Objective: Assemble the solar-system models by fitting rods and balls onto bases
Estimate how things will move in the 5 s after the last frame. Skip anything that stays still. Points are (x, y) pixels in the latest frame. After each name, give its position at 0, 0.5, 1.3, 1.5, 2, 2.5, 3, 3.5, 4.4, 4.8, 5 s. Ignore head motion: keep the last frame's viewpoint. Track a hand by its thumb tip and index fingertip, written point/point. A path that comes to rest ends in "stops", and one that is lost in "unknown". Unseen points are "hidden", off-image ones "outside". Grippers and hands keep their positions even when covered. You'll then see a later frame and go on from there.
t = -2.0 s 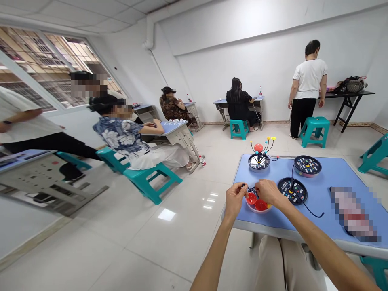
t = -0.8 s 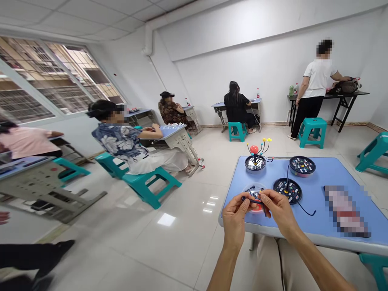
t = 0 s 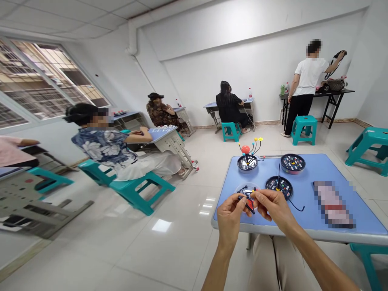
black plastic connector arm: (247, 205) (253, 203) (249, 199) (249, 201) (249, 201) (252, 203) (252, 204) (252, 204) (259, 202) (276, 177) (280, 177)
thin bent black rod: (255, 195) (261, 186) (267, 194) (274, 195) (283, 202) (284, 203) (285, 203) (286, 204) (285, 200) (291, 171) (294, 172)
left hand: (247, 198)/(248, 200) (248, 197)/(249, 197) (241, 201)/(241, 195) (243, 202)/(243, 195) (244, 202)/(244, 197) (246, 203)/(246, 197) (245, 206)/(246, 199) (247, 205)/(247, 201) (253, 203)/(254, 197) (279, 177)/(281, 173) (280, 178)/(283, 174)
right hand: (255, 195)/(251, 202) (257, 190)/(254, 196) (266, 195)/(264, 199) (267, 197)/(267, 202) (270, 198)/(268, 201) (271, 199)/(268, 202) (274, 201)/(270, 203) (272, 200)/(268, 203) (273, 195)/(270, 201) (291, 170)/(294, 171) (292, 171)/(293, 173)

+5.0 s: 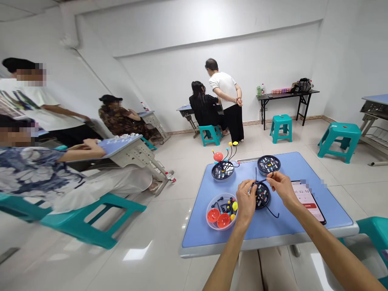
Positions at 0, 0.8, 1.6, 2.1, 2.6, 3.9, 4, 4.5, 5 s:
left hand: (255, 185)/(258, 180) (257, 186)/(260, 183) (257, 186)/(260, 182) (254, 187)/(259, 185) (254, 194)/(258, 190) (213, 221)/(214, 209) (213, 220)/(214, 209) (213, 220)/(214, 211) (207, 207)/(211, 200)
right hand: (266, 177)/(268, 178) (266, 178)/(267, 177) (269, 181)/(262, 180) (260, 185)/(258, 188) (263, 191)/(259, 194) (224, 199)/(225, 198) (223, 201)/(224, 199) (226, 203)/(225, 201) (225, 200)/(223, 204)

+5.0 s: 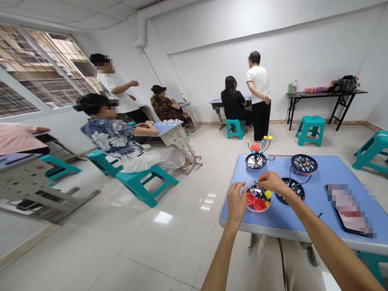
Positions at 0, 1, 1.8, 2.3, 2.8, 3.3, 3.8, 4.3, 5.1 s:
black plastic connector arm: hidden hidden hidden (252, 184) (243, 187) (251, 181) (253, 181) (255, 183) (251, 194)
thin bent black rod: (256, 183) (262, 178) (260, 177) (257, 177) (257, 179) (256, 180) (265, 178) (258, 189) (275, 186)
left hand: (246, 187)/(249, 183) (253, 188)/(256, 190) (255, 184)/(256, 180) (252, 179)/(252, 181) (243, 182)/(243, 184) (256, 183)/(256, 182) (252, 181)/(251, 181) (253, 183)/(251, 183) (248, 194)/(247, 192)
right hand: (260, 185)/(258, 188) (268, 182)/(265, 186) (266, 182)/(263, 186) (259, 179)/(258, 187) (257, 189)/(257, 190) (256, 182)/(255, 188) (265, 179)/(260, 182) (258, 189)/(256, 193) (271, 187)/(272, 191)

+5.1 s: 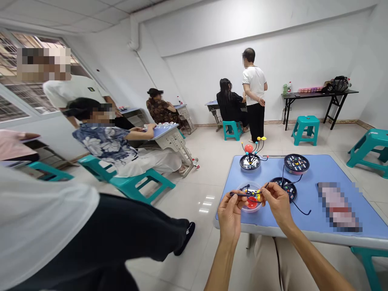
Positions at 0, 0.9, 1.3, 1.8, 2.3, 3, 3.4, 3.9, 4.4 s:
black plastic connector arm: (242, 195) (262, 214) (264, 212) (260, 205) (258, 208) (258, 208) (259, 209) (261, 209) (267, 212)
thin bent black rod: (265, 187) (260, 204) (263, 200) (271, 183) (283, 201) (284, 201) (293, 206) (293, 206) (297, 208)
left hand: (238, 195)/(238, 194) (257, 212)/(256, 209) (259, 208)/(258, 207) (254, 205)/(254, 200) (255, 211)/(253, 202) (255, 212)/(252, 208) (256, 213)/(254, 208) (257, 213)/(254, 209) (265, 214)/(262, 211)
right hand: (261, 188)/(262, 192) (264, 197)/(267, 204) (264, 197)/(264, 202) (274, 189)/(266, 190) (282, 203)/(278, 202) (282, 202)/(278, 206) (281, 203)/(277, 211) (279, 202)/(276, 209) (282, 206)/(278, 212)

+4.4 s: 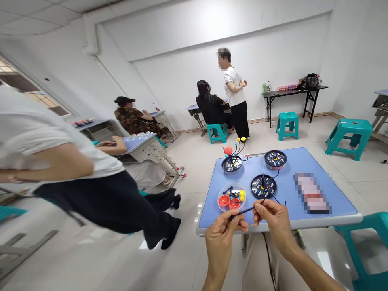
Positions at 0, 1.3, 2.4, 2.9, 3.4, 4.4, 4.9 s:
black plastic connector arm: (242, 213) (257, 175) (258, 175) (258, 175) (259, 179) stops
thin bent black rod: (269, 204) (246, 167) (246, 168) (247, 168) (247, 172) stops
left hand: (240, 216)/(238, 212) (256, 169)/(256, 172) (256, 171)/(256, 174) (257, 169)/(256, 173) (259, 173)/(258, 178) (223, 194)/(225, 191) (217, 194)/(222, 193)
right hand: (255, 204)/(253, 211) (265, 178)/(263, 178) (266, 177)/(261, 180) (265, 176)/(262, 180) (268, 180)/(267, 186) (258, 183)/(257, 189) (236, 198)/(236, 202)

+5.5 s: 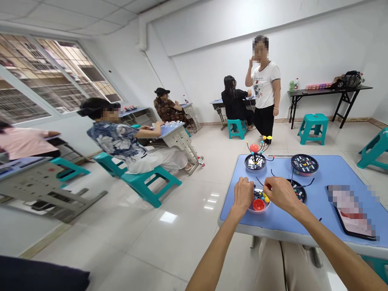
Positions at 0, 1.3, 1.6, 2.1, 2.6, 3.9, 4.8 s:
black plastic connector arm: (252, 186) (257, 183) (263, 198) (266, 209) (272, 218) (273, 215) (269, 212)
thin bent black rod: (260, 182) (276, 185) (277, 191) (282, 209) (290, 221) (295, 209) (300, 209)
left hand: (250, 186)/(252, 190) (255, 183)/(256, 179) (268, 203)/(269, 199) (272, 213)/(271, 212) (273, 218)/(272, 211) (273, 219)/(272, 212) (274, 217)/(270, 208)
right hand: (268, 186)/(267, 192) (284, 172)/(282, 180) (280, 181)/(278, 188) (279, 206)/(275, 207) (290, 214)/(284, 220) (291, 210)/(284, 211) (304, 206)/(293, 210)

